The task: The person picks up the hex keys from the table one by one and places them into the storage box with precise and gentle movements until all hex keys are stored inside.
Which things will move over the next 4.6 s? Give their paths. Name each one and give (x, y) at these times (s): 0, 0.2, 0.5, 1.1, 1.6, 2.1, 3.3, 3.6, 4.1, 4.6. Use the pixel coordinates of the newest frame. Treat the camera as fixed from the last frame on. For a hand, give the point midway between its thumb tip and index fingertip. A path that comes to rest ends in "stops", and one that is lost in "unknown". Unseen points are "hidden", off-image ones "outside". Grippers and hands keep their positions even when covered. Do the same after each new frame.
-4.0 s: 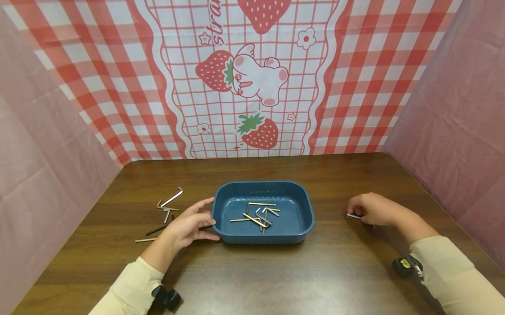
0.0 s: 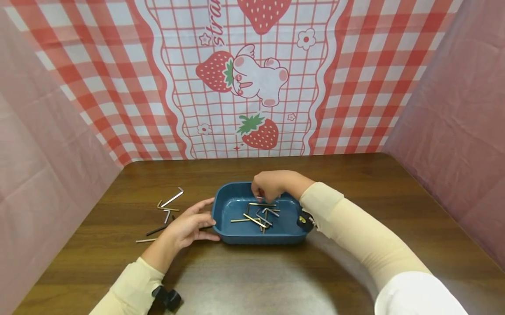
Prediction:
silver hex key: (264, 199) (265, 209) (264, 213) stops
left hand: (221, 210) (220, 210) (220, 210) (220, 210) (221, 211) (220, 210) (211, 206) (212, 208) (210, 209) (205, 211)
right hand: (271, 199) (272, 198) (272, 197) (272, 200) (277, 198) (287, 193) (319, 190) (325, 194) (323, 201) (320, 201)

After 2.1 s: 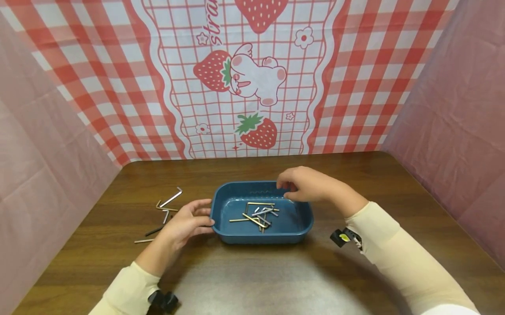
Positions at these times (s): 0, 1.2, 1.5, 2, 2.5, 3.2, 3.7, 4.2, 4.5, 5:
left hand: (219, 210) (209, 206) (210, 208) (208, 208) (203, 211) (193, 211) (188, 211) (175, 218) (168, 234) (165, 242)
right hand: (286, 193) (317, 190) (323, 193) (321, 200) (318, 201) (311, 206) stops

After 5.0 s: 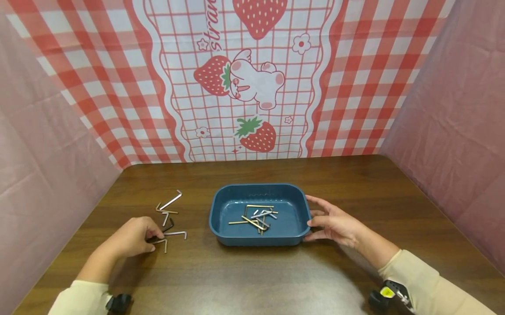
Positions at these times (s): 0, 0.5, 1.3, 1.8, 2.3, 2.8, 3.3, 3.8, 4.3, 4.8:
gold hex key: (155, 242) (161, 242) (161, 237) (164, 229) (177, 222) (202, 212) (225, 206) (246, 201) (261, 206) (261, 214)
left hand: (165, 243) (169, 240) (168, 240) (173, 231) (187, 222) (212, 212) (233, 206) (253, 200) (267, 202) (273, 208)

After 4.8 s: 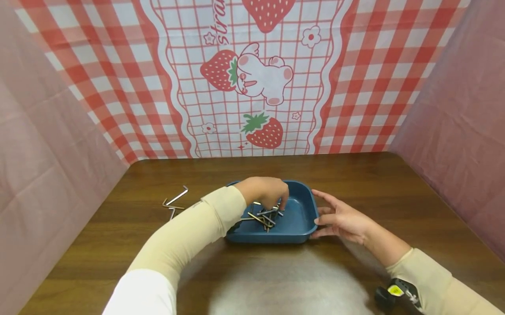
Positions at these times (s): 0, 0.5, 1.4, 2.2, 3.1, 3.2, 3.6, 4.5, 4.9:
left hand: (279, 206) (275, 209) (276, 202) (259, 200) (225, 199) (217, 202) (205, 210) (195, 227) (191, 228)

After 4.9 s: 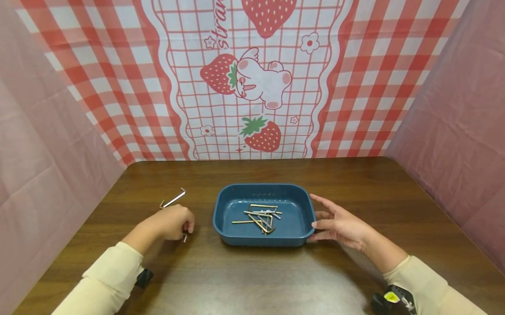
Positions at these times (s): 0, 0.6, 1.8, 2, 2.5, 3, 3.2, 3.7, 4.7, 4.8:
silver hex key: (185, 235) (188, 234) (191, 212) (197, 209) (215, 204) (237, 201) (242, 201) (259, 199) (267, 214) (267, 214)
left hand: (189, 230) (190, 232) (196, 213) (201, 209) (218, 203) (239, 202) (245, 200) (261, 199) (268, 210) (270, 210)

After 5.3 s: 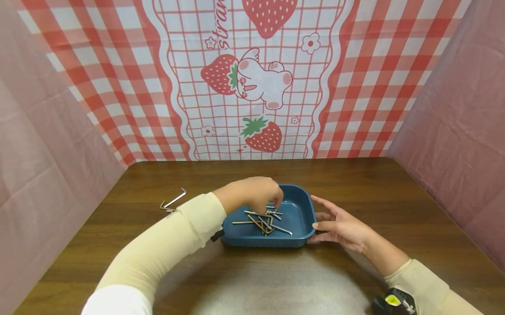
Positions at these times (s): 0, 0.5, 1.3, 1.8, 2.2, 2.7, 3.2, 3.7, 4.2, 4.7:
left hand: (273, 207) (272, 204) (253, 201) (229, 201) (213, 203) (195, 211) (181, 223) (179, 224) (183, 225) (189, 218)

